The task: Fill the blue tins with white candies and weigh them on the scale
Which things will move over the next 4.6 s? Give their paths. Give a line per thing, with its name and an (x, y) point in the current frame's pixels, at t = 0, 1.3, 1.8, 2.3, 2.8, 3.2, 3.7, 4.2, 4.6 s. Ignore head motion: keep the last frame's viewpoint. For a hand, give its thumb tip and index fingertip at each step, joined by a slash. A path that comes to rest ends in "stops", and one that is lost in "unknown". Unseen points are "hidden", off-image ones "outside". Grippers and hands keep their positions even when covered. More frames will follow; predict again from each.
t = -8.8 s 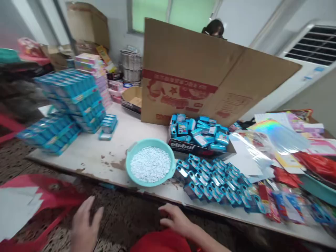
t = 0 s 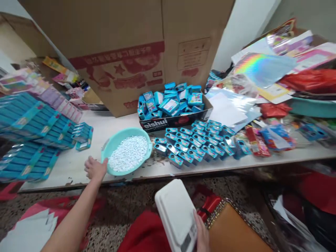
white digital scale: (177, 216) (142, 152) stops
teal basin of white candies: (127, 152) (103, 156) stops
blue candy tin: (161, 148) (161, 148) (161, 148) (161, 148) (161, 148) (152, 149) (138, 141) stops
left hand: (108, 158)/(93, 156) (80, 181)/(85, 185) (147, 171)/(147, 169) (136, 163)/(134, 161) (151, 151)/(154, 144) (147, 149)/(149, 147) (127, 138)/(128, 132) (118, 139)/(120, 139) (134, 141)/(135, 136)
right hand: (181, 236)/(198, 209) (139, 170)/(151, 159) (169, 191)/(169, 185) (162, 182)/(164, 176) (147, 168)/(153, 162) (153, 175)/(157, 172) (153, 172)/(158, 171) (155, 168)/(159, 168) (149, 159)/(152, 158)

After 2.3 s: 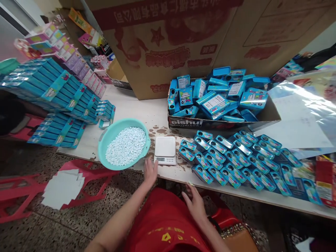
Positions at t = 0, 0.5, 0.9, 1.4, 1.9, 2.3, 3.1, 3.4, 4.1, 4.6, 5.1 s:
blue candy tin: (186, 154) (186, 154) (179, 153) (163, 138) (163, 138) (163, 138) (141, 146) (139, 147) (158, 139) (162, 138) (162, 137)
left hand: (156, 160)/(153, 156) (176, 153)/(180, 145) (173, 152)/(176, 149) (153, 134)/(154, 127) (142, 133)/(143, 131) (159, 139)/(160, 132) (134, 132)/(136, 135) (136, 132)/(139, 135) (132, 129)/(132, 130) (139, 128)/(140, 128) (147, 127)/(148, 126)
right hand: (183, 190)/(184, 182) (168, 169)/(173, 162) (174, 180)/(177, 176) (175, 180)/(179, 177) (179, 176)/(181, 173) (173, 165)/(176, 162) (137, 146)/(144, 146) (136, 147)/(143, 148) (157, 143)/(162, 139) (166, 144)/(167, 136) (181, 150)/(185, 147)

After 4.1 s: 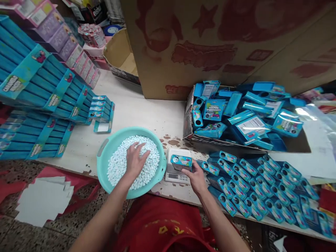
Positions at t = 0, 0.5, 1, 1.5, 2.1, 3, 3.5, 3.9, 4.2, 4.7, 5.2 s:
blue candy tin: (181, 162) (183, 160) (185, 159) (188, 159) (155, 176) (180, 159) (185, 162) stops
left hand: (149, 149)/(147, 148) (159, 147)/(157, 145) (168, 146)/(167, 143) (191, 166)/(193, 157) (145, 153)/(150, 156) (149, 147)/(151, 151) (149, 146)/(151, 149) (158, 148)/(159, 148) (168, 152)/(164, 155) (185, 163)/(182, 164) (182, 155)/(179, 157)
right hand: (181, 169)/(184, 161) (187, 166)/(189, 156) (213, 182)/(214, 176) (199, 175)/(205, 165) (154, 177)/(159, 176) (182, 164)/(185, 159) (191, 176)/(194, 166) (206, 185)/(208, 178) (213, 179)/(216, 172) (212, 176)/(214, 169) (211, 171)/(214, 163)

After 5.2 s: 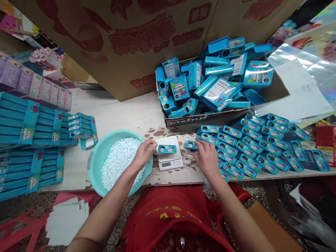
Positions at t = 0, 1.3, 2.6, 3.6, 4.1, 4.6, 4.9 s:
blue candy tin: (167, 149) (140, 118) stops
blue candy tin: (192, 146) (177, 144) (171, 148) (132, 179) (136, 175) (147, 165) (166, 147)
left hand: (157, 144)/(156, 148) (135, 129)/(136, 130) (134, 152)/(136, 151) (124, 158)/(129, 158) (122, 152)/(127, 156) (123, 148)/(125, 157) (130, 143)/(132, 146)
right hand: (193, 150)/(194, 142) (178, 144)/(178, 140) (173, 152)/(176, 142) (126, 175)/(134, 179) (132, 179)/(138, 172) (145, 172)/(148, 160) (166, 150)/(168, 145)

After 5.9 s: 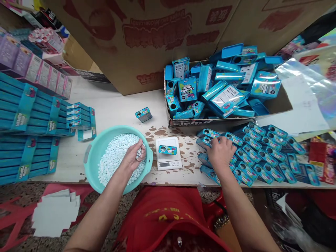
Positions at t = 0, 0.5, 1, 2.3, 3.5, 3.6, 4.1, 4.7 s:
blue candy tin: (168, 150) (168, 150) (142, 171) (152, 118) (146, 120) stops
blue candy tin: (207, 142) (207, 142) (207, 142) (205, 140) (169, 147) (169, 147) (161, 146) (135, 165)
left hand: (144, 139)/(144, 147) (144, 142)/(145, 144) (121, 144)/(137, 146) (150, 123)/(149, 124) (133, 144)/(133, 144) (132, 147)/(132, 145) (125, 142)/(134, 140) (123, 150)/(128, 150)
right hand: (206, 144)/(212, 144) (178, 154)/(179, 143) (139, 166)/(145, 164) (201, 138)/(205, 139) (176, 156)/(183, 141) (174, 155)/(180, 139) (160, 151)/(165, 143) (131, 162)/(139, 159)

